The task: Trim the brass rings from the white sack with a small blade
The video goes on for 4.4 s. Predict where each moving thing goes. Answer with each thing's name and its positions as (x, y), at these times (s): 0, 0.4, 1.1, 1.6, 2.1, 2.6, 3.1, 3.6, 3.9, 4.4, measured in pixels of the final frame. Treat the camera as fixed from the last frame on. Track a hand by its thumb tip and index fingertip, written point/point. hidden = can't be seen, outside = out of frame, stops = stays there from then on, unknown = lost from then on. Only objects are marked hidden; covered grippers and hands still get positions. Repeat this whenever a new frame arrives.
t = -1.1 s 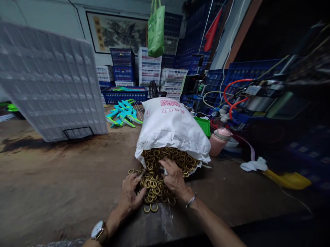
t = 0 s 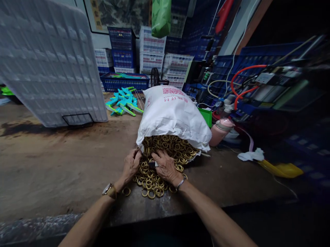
small blade with white-wrapped handle: (154, 165) (148, 166) (167, 159) (195, 176) (200, 184) (186, 207) (171, 201) (169, 191) (173, 180) (171, 178)
pile of brass rings: (153, 178) (154, 176) (158, 177) (160, 170) stops
handful of brass rings: hidden hidden hidden hidden hidden hidden (152, 195) (152, 195) (162, 185) (160, 183)
left hand: (140, 152)/(143, 152) (136, 169)/(136, 161) (144, 186)/(138, 173) (143, 185)/(137, 173) (152, 200)/(152, 192) (144, 196)/(145, 190) (140, 196)/(141, 191) (148, 202)/(150, 194) (157, 193)/(164, 183) (159, 184)/(163, 183)
right hand: (155, 162)/(151, 154) (151, 165)/(148, 159) (169, 162)/(161, 154) (191, 175)/(187, 171) (195, 180)/(190, 180) (190, 210)/(183, 210) (172, 204)/(166, 195) (166, 191)/(164, 191) (165, 182)/(166, 183) (163, 177)/(164, 181)

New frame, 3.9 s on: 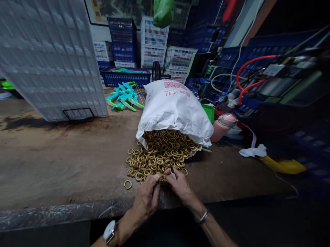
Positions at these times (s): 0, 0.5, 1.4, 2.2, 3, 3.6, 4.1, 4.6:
small blade with white-wrapped handle: (173, 174) (171, 172) (164, 172) (169, 168) (165, 169) (160, 179) (159, 178) (161, 174)
handful of brass rings: (162, 178) (160, 176) (157, 169) (157, 171) (155, 174) (154, 178) (152, 179) (149, 181)
left hand: (157, 186)/(164, 177) (159, 177)/(163, 177) (156, 167)/(153, 173) (160, 172)/(156, 168) (157, 173)/(157, 177) (154, 175)/(154, 180) (153, 176)/(153, 184) (145, 174)/(149, 181)
right hand: (165, 176)/(166, 177) (163, 171)/(164, 175) (157, 168)/(155, 173) (160, 166)/(159, 167) (156, 166)/(157, 174) (162, 179)/(157, 180) (163, 177)/(159, 175) (153, 172)/(152, 183)

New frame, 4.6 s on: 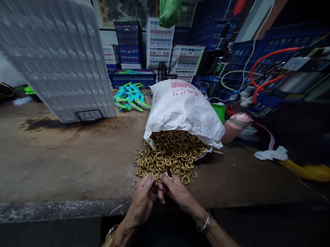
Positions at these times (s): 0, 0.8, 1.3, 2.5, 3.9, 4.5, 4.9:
small blade with white-wrapped handle: (170, 176) (171, 184) (169, 181) (161, 192) (169, 184) (162, 177) (168, 177)
handful of brass rings: (157, 183) (159, 189) (159, 191) (154, 191) (141, 203) (145, 185) (154, 181)
left hand: (154, 175)/(158, 182) (158, 182)/(158, 186) (160, 186)/(160, 189) (154, 186)/(155, 195) (144, 185)/(146, 191) (152, 179)/(151, 177) (158, 181)/(157, 186)
right hand: (162, 173)/(161, 185) (161, 180)/(160, 186) (159, 179)/(163, 190) (165, 194)/(159, 192) (170, 184)/(164, 179) (162, 179)/(156, 179) (158, 176)/(157, 184)

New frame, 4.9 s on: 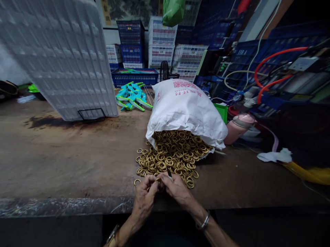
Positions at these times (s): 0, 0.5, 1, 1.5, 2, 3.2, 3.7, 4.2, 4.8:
small blade with white-wrapped handle: (170, 176) (168, 179) (160, 188) (164, 181) (154, 189) (164, 181) (158, 192) (158, 192) (138, 185)
handful of brass rings: (156, 180) (156, 188) (152, 190) (144, 209) (129, 212) (151, 190) (150, 193) (149, 195) (109, 208)
left hand: (160, 181)/(159, 185) (156, 183)/(158, 191) (155, 183)/(153, 190) (144, 200)/(146, 211) (133, 194)/(136, 196) (153, 185)/(154, 194) (151, 187)/(151, 194) (150, 190)/(150, 200) (112, 191)/(114, 194)
right hand: (160, 176)/(159, 184) (160, 177)/(158, 184) (168, 193)/(159, 189) (170, 189)/(160, 183) (161, 190)/(154, 187) (155, 180)/(158, 187) (163, 195)/(155, 192) (163, 196)/(155, 192) (144, 187)/(139, 182)

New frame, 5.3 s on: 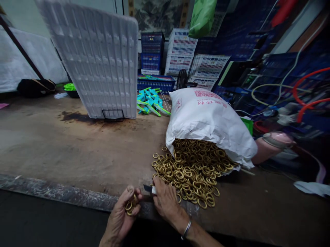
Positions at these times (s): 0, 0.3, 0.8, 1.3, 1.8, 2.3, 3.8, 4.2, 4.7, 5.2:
small blade with white-wrapped handle: (151, 189) (161, 190) (176, 201) (182, 196) (180, 197) (175, 204) (157, 182) (180, 193) (186, 191) (187, 192)
handful of brass rings: (131, 204) (137, 204) (162, 212) (168, 202) (167, 203) (167, 204) (146, 207) (166, 196) (172, 198) (173, 200)
left hand: (135, 190)/(134, 189) (142, 192)/(140, 189) (167, 197)/(168, 200) (174, 200)/(174, 205) (170, 199)/(168, 206) (167, 197)/(165, 203) (151, 191)/(149, 195) (168, 189)/(167, 191) (176, 195)/(175, 200) (175, 194)/(174, 201)
right hand: (159, 195)/(152, 182) (161, 192)/(155, 189) (172, 198)/(166, 199) (173, 192)/(174, 206) (171, 195)/(169, 202) (175, 204)/(169, 205) (166, 186)/(158, 180) (173, 189)/(170, 194) (176, 187)/(179, 199) (179, 189)/(177, 196)

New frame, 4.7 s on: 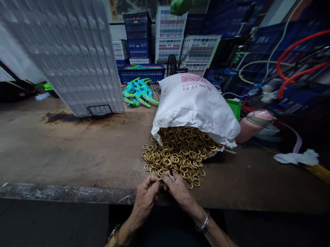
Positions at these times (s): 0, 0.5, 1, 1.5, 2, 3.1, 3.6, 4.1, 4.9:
small blade with white-wrapped handle: (172, 176) (173, 177) (164, 185) (170, 171) (164, 162) (172, 176) (173, 173) (165, 183) (172, 166)
handful of brass rings: (157, 184) (158, 186) (156, 186) (148, 198) (146, 197) (153, 184) (153, 184) (151, 186) (147, 196)
left hand: (161, 181)/(161, 186) (160, 180)/(160, 186) (158, 180)/(156, 187) (152, 181)/(157, 191) (150, 182)/(152, 186) (163, 180)/(164, 179) (162, 179)/(161, 184) (161, 180)/(158, 186) (152, 180)/(155, 180)
right hand: (162, 174)/(165, 184) (165, 175)/(164, 181) (171, 189)/(161, 184) (174, 174)/(166, 163) (170, 164)/(164, 161) (162, 173)/(163, 177) (163, 171)/(163, 179) (170, 186)/(163, 184) (176, 168)/(172, 166)

